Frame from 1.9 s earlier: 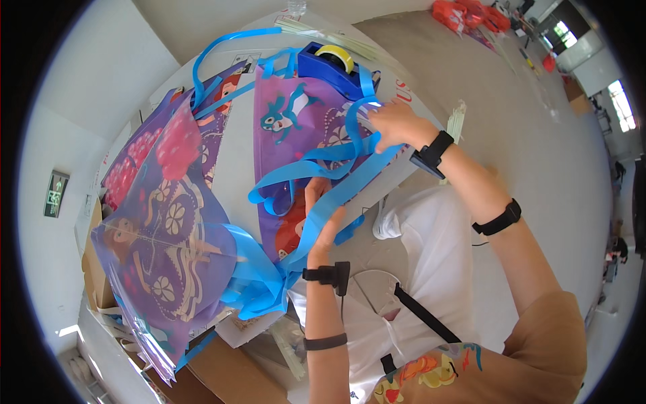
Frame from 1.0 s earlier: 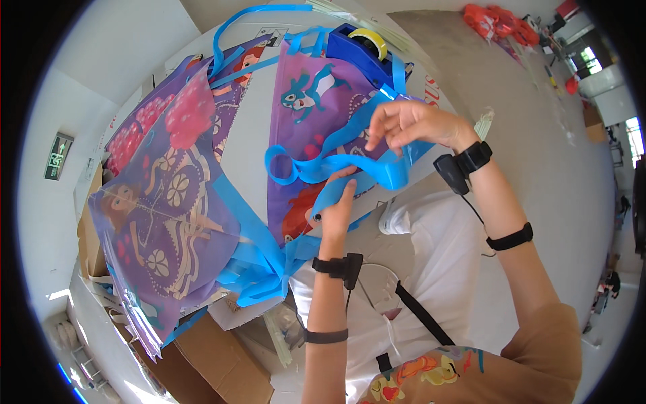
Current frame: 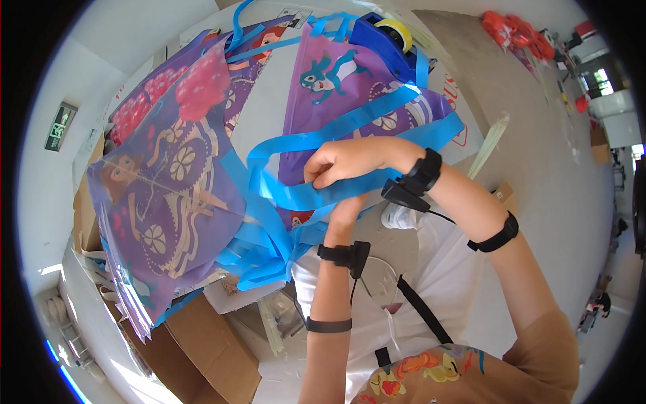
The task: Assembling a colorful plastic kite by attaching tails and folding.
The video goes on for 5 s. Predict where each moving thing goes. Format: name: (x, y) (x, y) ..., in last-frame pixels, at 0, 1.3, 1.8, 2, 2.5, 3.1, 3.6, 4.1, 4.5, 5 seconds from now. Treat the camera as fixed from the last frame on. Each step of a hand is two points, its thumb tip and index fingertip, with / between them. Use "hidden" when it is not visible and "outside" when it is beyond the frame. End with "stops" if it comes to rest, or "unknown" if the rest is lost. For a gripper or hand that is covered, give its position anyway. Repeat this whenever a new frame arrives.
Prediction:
wide blue kite tail: (318, 194) (363, 144) (363, 136) (362, 146) (334, 167) (300, 184) (333, 84) (391, 138) (388, 137) (400, 140)
left hand: (364, 187)/(359, 175) (316, 146)/(322, 129) (278, 142)/(280, 126) (282, 149)/(287, 133) (273, 153)/(280, 134) (96, 204)/(101, 188) (398, 137)/(376, 119) (351, 193)/(315, 141) (339, 176)/(338, 136) (314, 185)/(311, 159)
right hand: (315, 187)/(310, 188) (452, 114)/(443, 100) (406, 141)/(409, 117) (389, 165)/(395, 126) (345, 172)/(343, 148) (346, 173)/(343, 146) (307, 172)/(302, 148) (403, 110)/(384, 105) (420, 105)/(398, 99) (465, 93)/(448, 87)

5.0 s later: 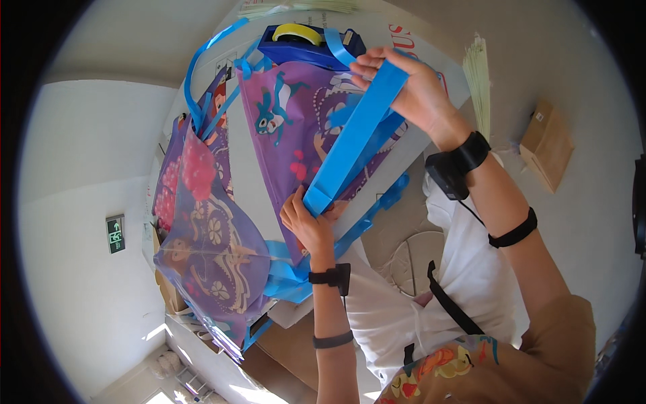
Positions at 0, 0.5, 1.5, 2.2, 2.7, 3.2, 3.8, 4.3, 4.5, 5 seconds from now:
wide blue kite tail: (358, 136) (392, 116) (384, 131) (387, 131) (372, 151) (372, 152) (376, 146) (373, 153) (409, 67) (349, 148)
left hand: (315, 207)/(299, 188) (322, 205)/(300, 185) (314, 214)/(290, 190) (384, 191)/(357, 166) (369, 193)/(347, 181) (363, 195)/(354, 168) (364, 181)/(357, 159) (346, 197)/(337, 181) (333, 194)/(325, 190) (329, 183)/(321, 193)
right hand: (390, 45)/(367, 51) outside/(438, 2) (434, 29)/(425, 33) (425, 27)/(418, 18) (392, 125)/(361, 121) (409, 134)/(373, 124) (414, 136)/(379, 126) (405, 129)/(387, 121) (403, 118)/(391, 115) (400, 111)/(388, 111)

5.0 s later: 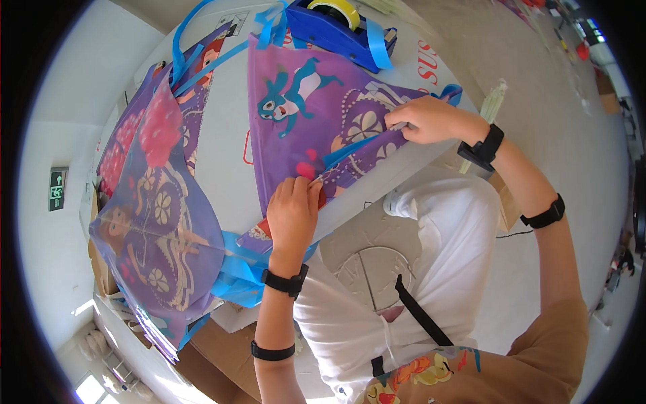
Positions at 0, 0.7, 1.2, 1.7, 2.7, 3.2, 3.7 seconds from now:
wide blue kite tail: (348, 151) (450, 88) (451, 90) (464, 99) (451, 98) (445, 98) (445, 98)
left hand: (319, 183)/(308, 192) (315, 175)/(305, 181) (325, 176)/(312, 156) (351, 176)/(347, 172) (339, 161)/(327, 166) (336, 161)/(325, 164) (337, 191)/(329, 168)
right hand: (408, 131)/(396, 127) (400, 130)/(393, 120) (404, 125)/(396, 120) (427, 124)/(422, 121) (436, 106)/(426, 93) (386, 165)/(380, 141) (387, 163)/(381, 135)

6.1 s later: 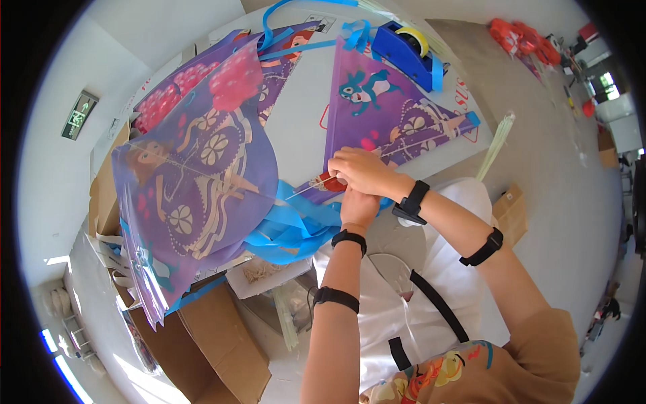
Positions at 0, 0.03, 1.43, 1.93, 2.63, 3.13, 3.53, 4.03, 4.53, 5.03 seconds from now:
short blue ribbon strip: (437, 74) (437, 74) (437, 74) (437, 74) (437, 74) (437, 77) (459, 79) (459, 85) (460, 92) (460, 92)
right hand: (339, 174)/(338, 174) (339, 175)/(338, 175) (401, 149)/(394, 142) (406, 149)/(396, 140) (446, 69)/(451, 71) (434, 80)/(436, 88) (458, 75)/(462, 76) (431, 57)/(433, 65) (443, 65)/(447, 72) (437, 86)/(435, 93)

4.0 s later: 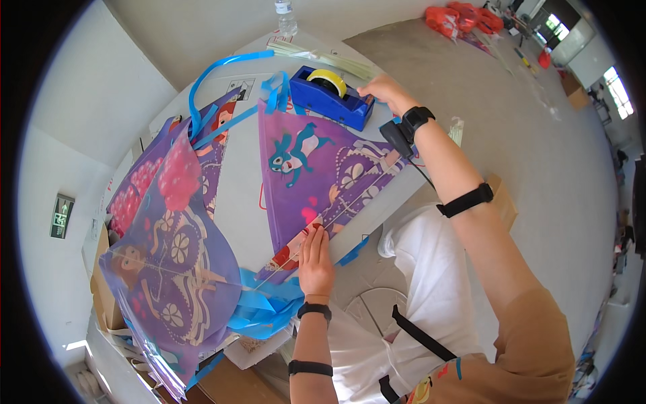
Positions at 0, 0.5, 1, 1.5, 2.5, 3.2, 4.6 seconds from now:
thin kite rod: (333, 210) (336, 211) (336, 214) (327, 227) (322, 232) (323, 223) (315, 219)
right hand: (356, 88)/(361, 95) (371, 91)/(379, 96) (372, 116)/(373, 123) (335, 217)/(340, 205) (332, 208)/(341, 215) (331, 202)/(332, 196) (277, 166)/(275, 168)

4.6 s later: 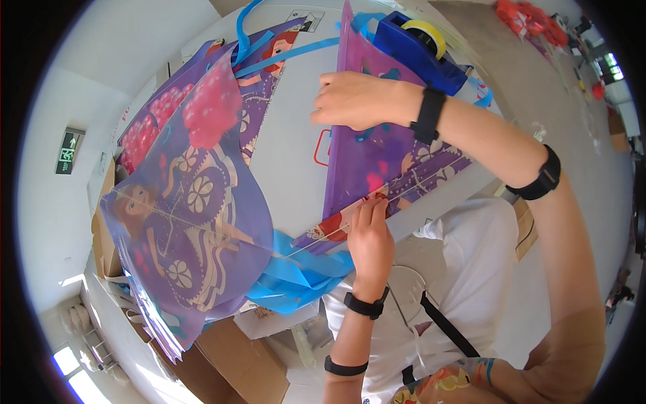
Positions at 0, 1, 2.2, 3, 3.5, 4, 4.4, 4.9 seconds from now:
purple princess kite: (378, 151) (406, 167) (410, 156) (411, 156) (420, 154) (414, 157) (416, 156) (424, 147)
thin kite rod: (396, 194) (460, 183) (482, 168) (484, 176) stops
narrow blue kite tail: (365, 24) (365, 24) (446, 85) (531, 74) (386, 169) (387, 164) (364, 186) (353, 194)
left hand: (379, 217)/(383, 201) (371, 207)/(370, 190) (383, 198)/(379, 174) (383, 202)/(370, 171) (394, 210)/(355, 172) (353, 199)/(344, 180) (325, 183)/(333, 168) (326, 184)/(338, 168)
right hand: (342, 115)/(340, 117) (405, 165)/(404, 160) (478, 71)/(474, 66) (568, 85)/(555, 55) (284, 235)/(275, 215) (289, 245)/(280, 232) (303, 298)/(290, 292) (372, 166)/(356, 160)

